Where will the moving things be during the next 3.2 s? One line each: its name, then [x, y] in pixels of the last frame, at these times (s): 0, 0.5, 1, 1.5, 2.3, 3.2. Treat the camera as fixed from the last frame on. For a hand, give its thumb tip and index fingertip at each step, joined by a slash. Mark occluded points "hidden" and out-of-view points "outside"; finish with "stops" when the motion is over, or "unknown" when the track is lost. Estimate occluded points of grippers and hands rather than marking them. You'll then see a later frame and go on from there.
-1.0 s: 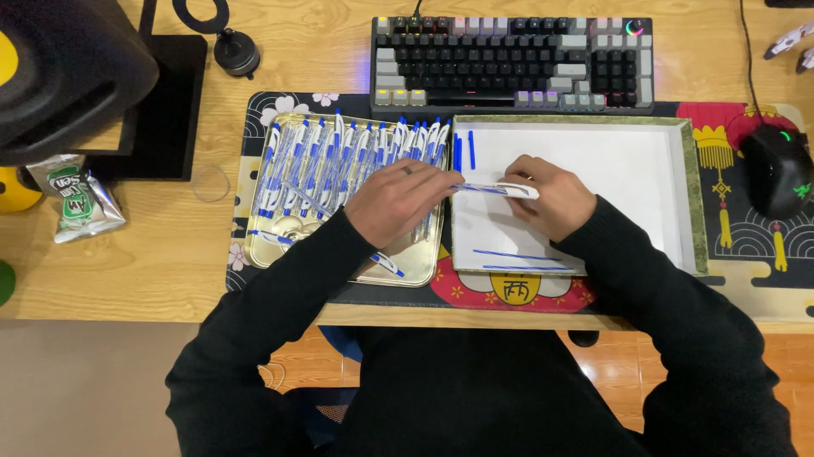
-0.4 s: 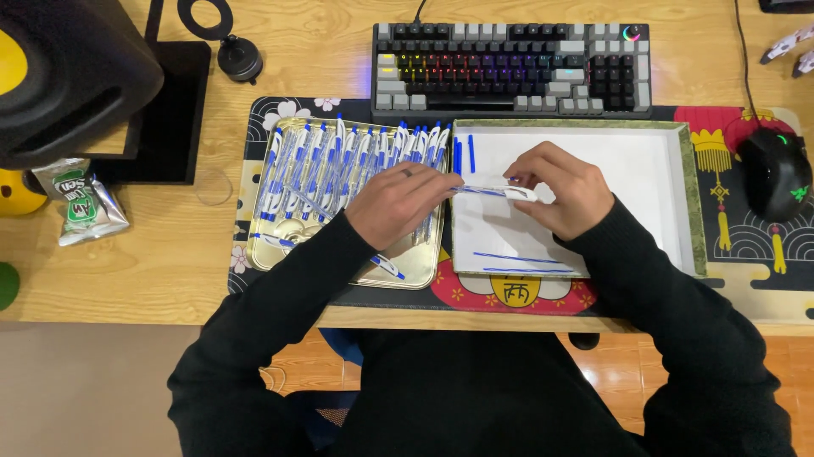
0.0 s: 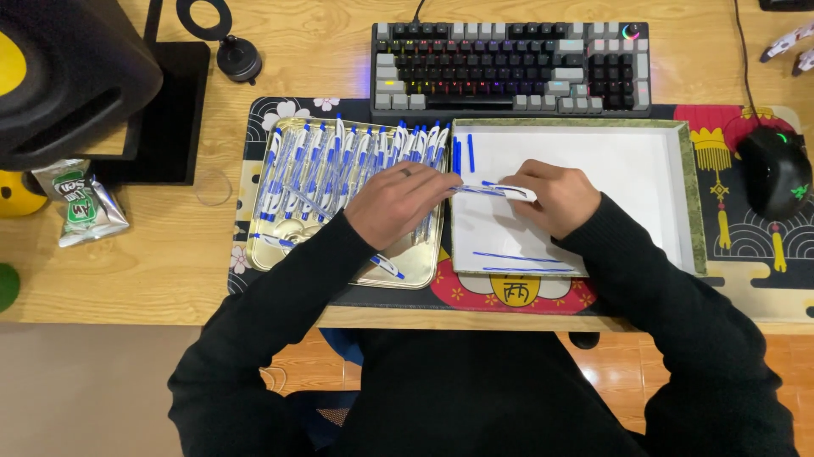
clear pen with white clip: [488, 190] [488, 188] [480, 169] [476, 169] [468, 186] [467, 185]
blue pen plunger stick: [504, 185] [525, 175] [553, 161] [543, 172] [501, 195] [502, 184]
left hand: [447, 195]/[465, 180] [445, 195]/[463, 178] [438, 184]/[454, 165] [436, 178]/[451, 162] [442, 191]/[454, 179] [452, 197]/[468, 176]
right hand: [512, 197]/[506, 184] [515, 192]/[508, 182] [534, 167]/[532, 153] [531, 169]/[525, 163] [520, 195]/[497, 190] [524, 185]/[503, 181]

